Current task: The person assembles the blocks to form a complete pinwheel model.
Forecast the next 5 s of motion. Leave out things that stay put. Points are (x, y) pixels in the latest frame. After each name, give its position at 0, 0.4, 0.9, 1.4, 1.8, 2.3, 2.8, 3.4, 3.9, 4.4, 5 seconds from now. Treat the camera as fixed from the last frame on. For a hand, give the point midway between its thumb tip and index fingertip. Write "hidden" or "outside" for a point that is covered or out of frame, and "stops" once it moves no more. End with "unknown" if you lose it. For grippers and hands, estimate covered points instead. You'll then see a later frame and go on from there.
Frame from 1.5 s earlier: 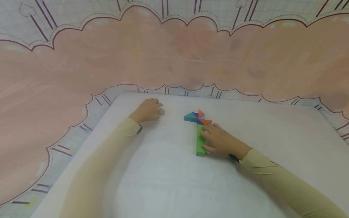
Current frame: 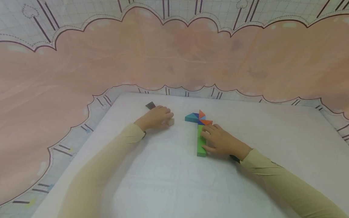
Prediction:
tan wooden triangular block: (171, 122) (171, 123) (178, 128) (184, 130) (189, 130) (190, 131) (190, 132) (183, 128) (191, 129) stops
left hand: (167, 122) (166, 122) (174, 126) (181, 129) (186, 130) (188, 131) (187, 130) (179, 126) (186, 129) (189, 131) (172, 117)

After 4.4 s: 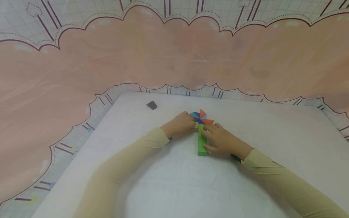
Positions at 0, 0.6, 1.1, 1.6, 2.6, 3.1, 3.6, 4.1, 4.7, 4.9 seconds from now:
dark brown trapezoid block: (152, 105) (152, 105) (152, 105) (153, 105) (158, 108) (165, 114) (170, 120) (181, 126) (181, 122) (181, 122)
left hand: (190, 129) (173, 116) (155, 104) (149, 103) (152, 106) (159, 114) (165, 121) (175, 126) (174, 121) (174, 120)

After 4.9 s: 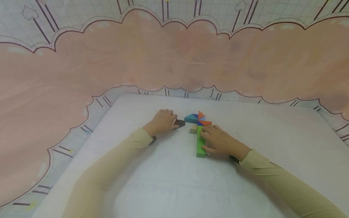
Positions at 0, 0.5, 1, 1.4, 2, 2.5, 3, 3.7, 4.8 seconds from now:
dark brown trapezoid block: (179, 124) (182, 127) (184, 133) (189, 134) stops
left hand: (173, 122) (176, 130) (178, 134) (182, 134) (182, 133) (188, 128) (191, 127) (190, 127) (186, 126)

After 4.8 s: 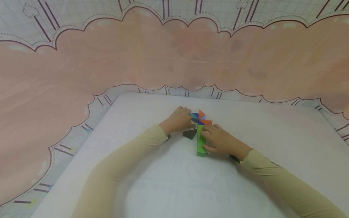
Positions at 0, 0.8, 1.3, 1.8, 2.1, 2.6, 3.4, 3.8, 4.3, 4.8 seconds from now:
dark brown trapezoid block: (190, 134) (190, 134) (191, 134) (194, 129) (194, 126) (192, 126) (191, 132) (191, 132) (193, 132) (195, 127)
left hand: (186, 124) (189, 121) (186, 129) (187, 129) (188, 127) (185, 127) (185, 126) (186, 132) (188, 130) (189, 124)

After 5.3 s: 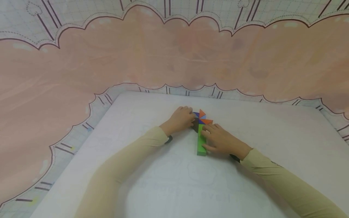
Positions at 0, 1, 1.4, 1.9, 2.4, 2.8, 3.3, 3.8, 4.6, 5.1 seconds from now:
left hand: (190, 122) (186, 123) (187, 123) (184, 118) (185, 121) (185, 120) (187, 118) (186, 118) (185, 114) (188, 115)

